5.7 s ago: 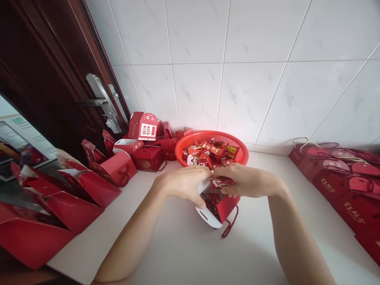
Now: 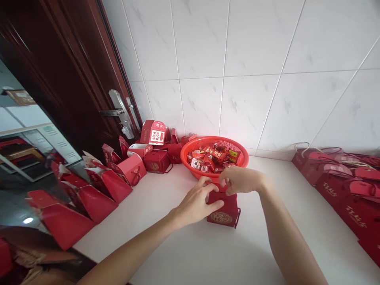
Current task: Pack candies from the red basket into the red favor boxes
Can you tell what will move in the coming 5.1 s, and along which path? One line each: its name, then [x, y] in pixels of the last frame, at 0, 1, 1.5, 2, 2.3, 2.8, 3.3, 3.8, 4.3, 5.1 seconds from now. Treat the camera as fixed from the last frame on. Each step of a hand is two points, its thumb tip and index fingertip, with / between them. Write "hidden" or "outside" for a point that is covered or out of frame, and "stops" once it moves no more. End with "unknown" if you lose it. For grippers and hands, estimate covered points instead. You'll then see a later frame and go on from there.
red favor box with cord handles: [223, 209] [224, 213] [224, 210] [234, 220] [238, 209] [232, 209] [228, 208] [228, 201] [233, 196] [235, 209]
left hand: [223, 202]/[220, 193] [216, 196]/[219, 189] [220, 178]/[224, 169] [234, 186]/[243, 174] [232, 182]/[239, 169] [239, 195]/[232, 188] [228, 203]/[228, 200] [232, 200]/[233, 190] [231, 192]/[233, 185] [233, 203]/[243, 196]
right hand: [230, 192]/[225, 191] [253, 186]/[249, 183] [249, 183]/[246, 174] [238, 186]/[238, 173] [246, 179]/[249, 165] [234, 177]/[235, 165] [233, 195]/[224, 183] [225, 178]/[225, 169] [235, 176]/[230, 163] [224, 188]/[225, 187]

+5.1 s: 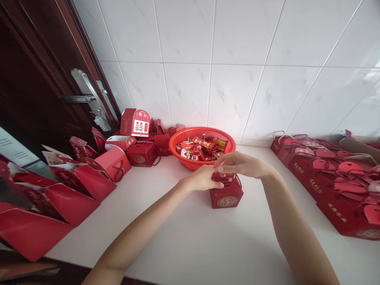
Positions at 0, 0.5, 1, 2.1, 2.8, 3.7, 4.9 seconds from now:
red favor box with cord handles: [226, 192] [226, 190] [226, 192] [220, 186] [227, 179] [218, 185] [218, 186]
left hand: [223, 187]/[232, 180] [226, 183]/[229, 178] [226, 196]/[229, 183] [226, 158]/[223, 158] [226, 168]/[225, 164] [215, 169]/[217, 173] [216, 165]/[218, 174]
right hand: [216, 173]/[216, 172] [220, 167]/[218, 167] [222, 165]/[218, 160] [218, 163]/[216, 153] [224, 151]/[227, 145] [230, 167]/[219, 161] [223, 168]/[216, 163]

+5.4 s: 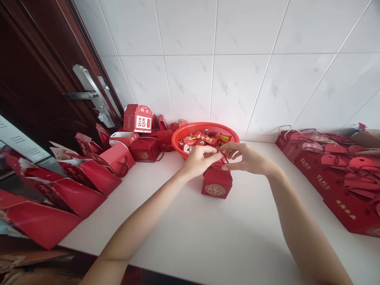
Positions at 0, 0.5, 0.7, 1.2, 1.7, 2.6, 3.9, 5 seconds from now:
left hand: [224, 154]/[225, 159] [219, 149]/[217, 158] [214, 155]/[211, 164] [211, 163]/[215, 166] [213, 162]/[215, 167] [211, 160]/[213, 165] [218, 161]/[212, 166] [208, 163]/[207, 168]
right hand: [222, 165]/[219, 156] [216, 156]/[230, 164] [216, 157]/[232, 164] [212, 163]/[223, 168] [213, 164]/[220, 169] [220, 159]/[219, 163] [215, 161]/[212, 157] [214, 165]/[217, 166]

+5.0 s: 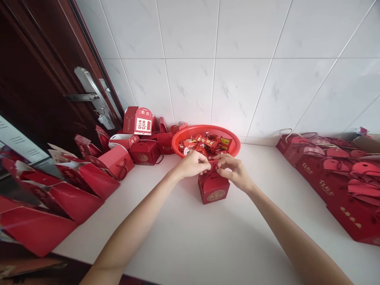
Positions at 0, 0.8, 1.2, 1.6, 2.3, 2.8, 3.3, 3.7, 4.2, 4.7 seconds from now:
left hand: [209, 168]/[208, 173] [206, 173]/[208, 173] [205, 173]/[202, 176] [204, 173]/[204, 176] [206, 175]/[206, 178] [201, 175]/[200, 178] [203, 175]/[204, 175] [202, 173]/[201, 175] [206, 173]/[205, 176] [202, 171]/[201, 178]
right hand: [215, 170]/[218, 171] [217, 180]/[218, 180] [220, 172]/[226, 176] [221, 173]/[223, 176] [216, 171]/[215, 174] [228, 173]/[228, 175] [229, 179]/[228, 183] [229, 177]/[228, 181] [228, 179]/[223, 187] [230, 181]/[230, 188]

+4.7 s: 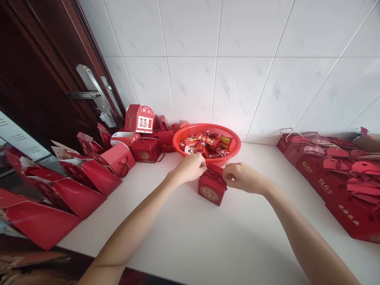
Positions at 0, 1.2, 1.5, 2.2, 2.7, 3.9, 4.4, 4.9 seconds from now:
red favor box with cord handles: [212, 185] [212, 186] [212, 188] [211, 187] [213, 188] [217, 190] [218, 188] [227, 183]
left hand: [203, 168]/[201, 175] [203, 169]/[200, 175] [201, 168]/[199, 175] [201, 170]/[200, 176] [208, 175]/[203, 177] [202, 187]/[206, 170] [203, 186]/[205, 170] [216, 181]/[214, 168]
right hand: [230, 179]/[230, 186] [226, 174]/[227, 181] [229, 183]/[231, 187] [225, 189]/[231, 190] [234, 196]/[224, 190] [231, 206]/[228, 194] [231, 203]/[229, 191] [229, 192]/[235, 174]

